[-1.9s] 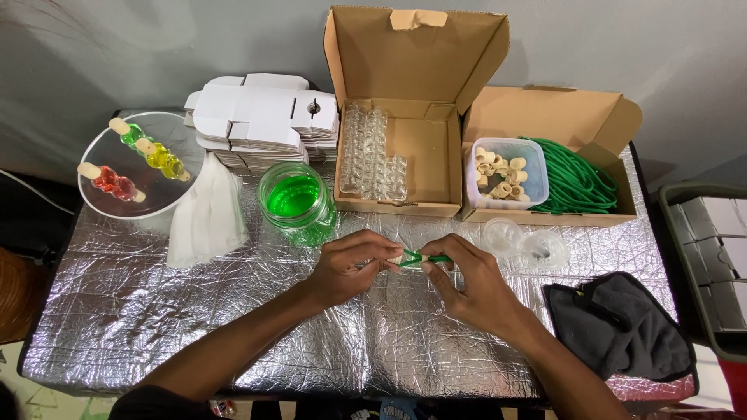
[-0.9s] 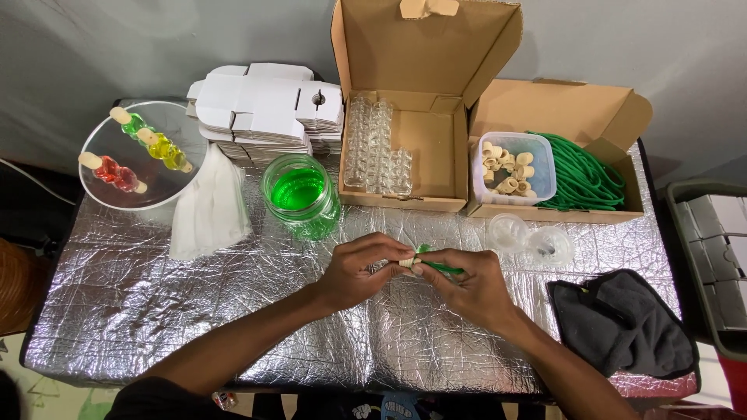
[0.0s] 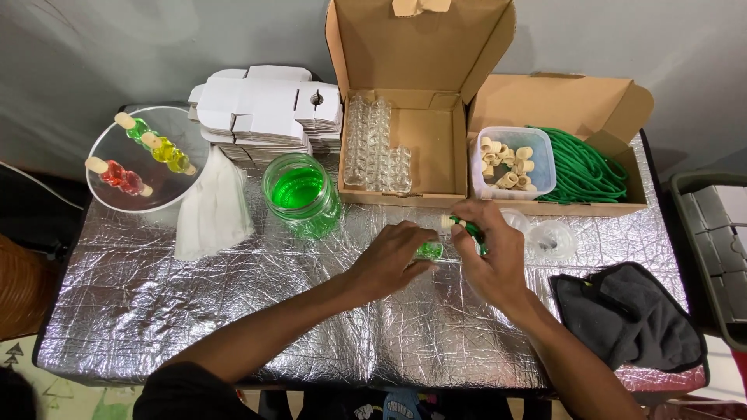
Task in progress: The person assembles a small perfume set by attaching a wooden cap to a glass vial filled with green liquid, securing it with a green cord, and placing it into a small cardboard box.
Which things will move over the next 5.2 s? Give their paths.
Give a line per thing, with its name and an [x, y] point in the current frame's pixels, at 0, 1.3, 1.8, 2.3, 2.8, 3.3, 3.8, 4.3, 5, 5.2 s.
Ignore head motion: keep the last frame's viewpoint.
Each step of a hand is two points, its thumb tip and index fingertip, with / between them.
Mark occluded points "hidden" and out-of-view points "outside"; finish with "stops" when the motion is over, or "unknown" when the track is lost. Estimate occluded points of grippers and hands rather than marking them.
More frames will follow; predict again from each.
small glass vial of green liquid: [430, 250] [406, 242] [404, 238] [408, 242] [407, 239] [409, 240] [416, 236] [414, 240] [404, 246] [407, 243]
wooden cap with green cord: [448, 222] [422, 242] [426, 237] [427, 246] [426, 240] [429, 238] [435, 233] [434, 237] [420, 243] [426, 245]
left hand: [429, 267]/[437, 239] [403, 235]/[409, 234] [407, 245]/[405, 232] [415, 253]/[415, 234] [407, 243]/[412, 231] [394, 222]/[415, 223] [410, 249]/[415, 225] [410, 257]/[412, 227] [403, 237]/[407, 266] [413, 256]/[412, 261]
right hand: [459, 222]/[454, 211] [429, 242]/[414, 238] [429, 240]/[426, 233] [430, 239]/[424, 244] [429, 250]/[423, 236] [430, 243]/[427, 236] [435, 236]/[434, 230] [434, 241]/[432, 238] [424, 255]/[418, 241] [428, 246]/[428, 255]

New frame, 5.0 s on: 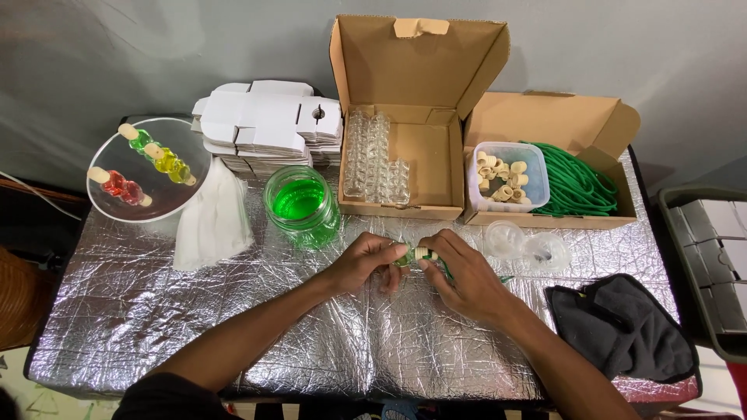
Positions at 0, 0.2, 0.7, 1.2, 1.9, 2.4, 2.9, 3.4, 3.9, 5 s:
small glass vial of green liquid: [404, 255] [407, 253] [410, 269] [404, 260] [405, 263] [407, 272] [414, 279] [415, 290] [411, 282] [407, 288]
wooden cap with green cord: [420, 253] [426, 255] [427, 262] [418, 254] [416, 263] [415, 274] [419, 275] [419, 282] [418, 278] [416, 284]
left hand: [403, 247]/[407, 276] [412, 266]/[412, 271] [416, 279]/[419, 257] [415, 279]/[413, 249] [419, 275]/[419, 255] [418, 283]/[428, 273] [418, 279]/[424, 273] [420, 280]/[424, 276] [418, 286]/[426, 277] [419, 285]/[424, 283]
right hand: [424, 264]/[417, 251] [428, 256]/[427, 265] [425, 254]/[442, 290] [421, 263]/[422, 260] [429, 255]/[425, 261] [431, 254]/[429, 260] [431, 258]/[430, 264] [432, 267]/[429, 275] [430, 263]/[428, 272] [443, 260]/[439, 255]

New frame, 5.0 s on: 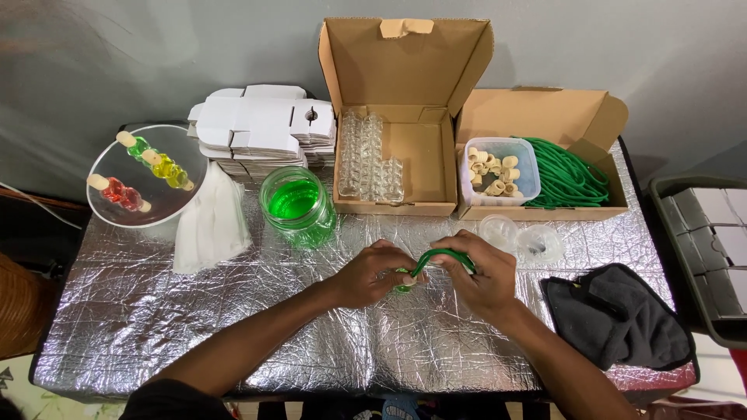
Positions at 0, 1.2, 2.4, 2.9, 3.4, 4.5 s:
small glass vial of green liquid: [403, 283] [403, 257] [388, 258] [392, 252] stops
wooden cap with green cord: [410, 278] [403, 246] [402, 253] [401, 249] [401, 252] [408, 249]
left hand: [414, 279]/[419, 277] [405, 251]/[413, 242] [412, 265]/[407, 247] [412, 262]/[405, 244] [408, 271]/[412, 233] [408, 264]/[407, 230]
right hand: [434, 252]/[430, 248] [543, 301]/[498, 300] [482, 235]/[484, 230] [547, 272]/[572, 278] [410, 266]/[402, 245] [408, 256]/[407, 241]

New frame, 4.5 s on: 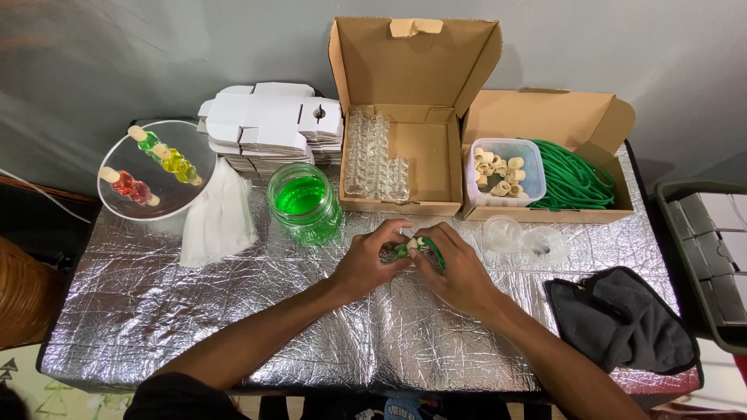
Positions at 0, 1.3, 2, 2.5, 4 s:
small glass vial of green liquid: [399, 250] [431, 232] stops
wooden cap with green cord: [413, 246] [437, 225] stops
small white and brown folding cardboard box: [273, 118] [273, 118] [282, 105] [226, 53] [383, 272]
left hand: [412, 261]/[413, 227] [326, 138]/[329, 99] [320, 131]/[326, 92] outside [361, 248]/[364, 232]
right hand: [413, 253]/[413, 238] [389, 318]/[401, 317] [390, 312]/[401, 313] [388, 309]/[393, 310] [404, 256]/[404, 230]

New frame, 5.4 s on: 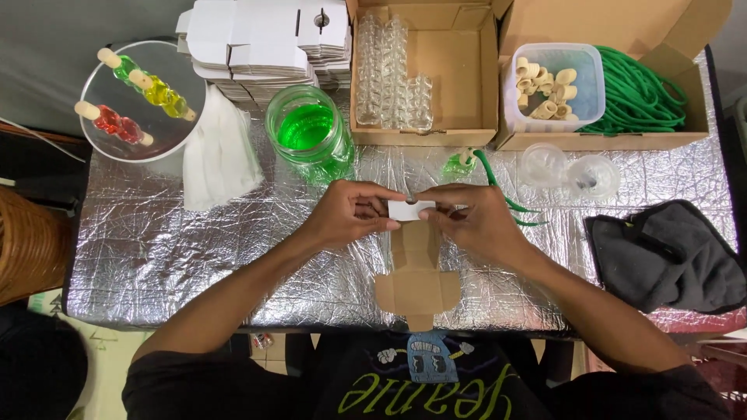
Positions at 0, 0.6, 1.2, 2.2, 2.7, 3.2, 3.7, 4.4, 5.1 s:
small white and brown folding cardboard box: [414, 259] [425, 281] [414, 292] [414, 223] [402, 217] [408, 207] [408, 209] [435, 165] [416, 191]
left hand: [395, 229]/[401, 200] [401, 224]/[404, 204] [398, 222]/[407, 209] [392, 195]/[398, 186] [374, 181]/[394, 177] [406, 228]/[394, 173] [398, 220]/[382, 158] [398, 215]/[381, 157] [400, 206]/[381, 205]
right hand: [423, 212]/[414, 192] [429, 228]/[419, 210] [424, 220]/[413, 215] [434, 239]/[446, 238] [418, 242]/[419, 177] [420, 225]/[425, 189] [421, 224]/[424, 172] [423, 218]/[440, 156] [428, 207]/[439, 191]

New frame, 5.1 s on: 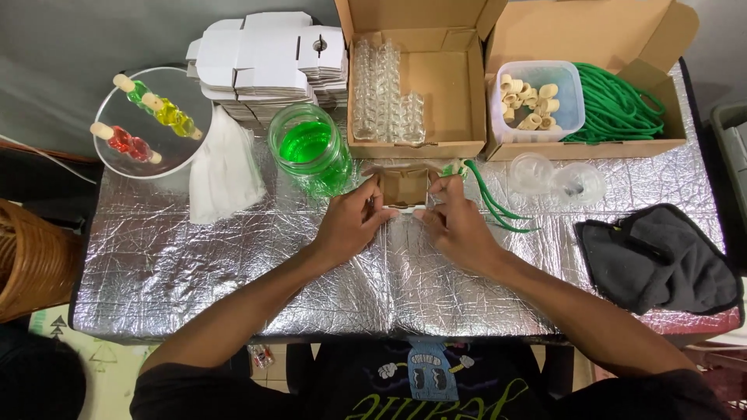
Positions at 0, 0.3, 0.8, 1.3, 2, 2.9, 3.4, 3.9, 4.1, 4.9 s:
small glass vial of green liquid: [449, 174] [449, 174] [450, 174] [475, 158] [414, 201] [410, 202] [419, 218] [418, 223] [416, 220] [413, 216]
wooden cap with green cord: [458, 167] [458, 167] [465, 165] [486, 160] [431, 196] [428, 201] [436, 220] stops
small white and brown folding cardboard box: [405, 189] [403, 172] [440, 175] stops
left hand: [396, 213]/[378, 213] [387, 208]/[398, 195] [389, 206]/[400, 193] [419, 196]/[429, 187] [423, 216]/[416, 175] [410, 216]/[423, 190] [416, 229]/[432, 206] [416, 233]/[437, 211] [413, 231]/[434, 210] [410, 235]/[421, 208]
right hand: [423, 214]/[433, 198] [425, 205]/[431, 190] [451, 183]/[449, 161] [493, 160]/[483, 142] [433, 208]/[421, 187] [451, 197]/[435, 188] [454, 192]/[437, 191] [449, 193]/[442, 194] [448, 198]/[437, 194] [453, 217]/[436, 206]

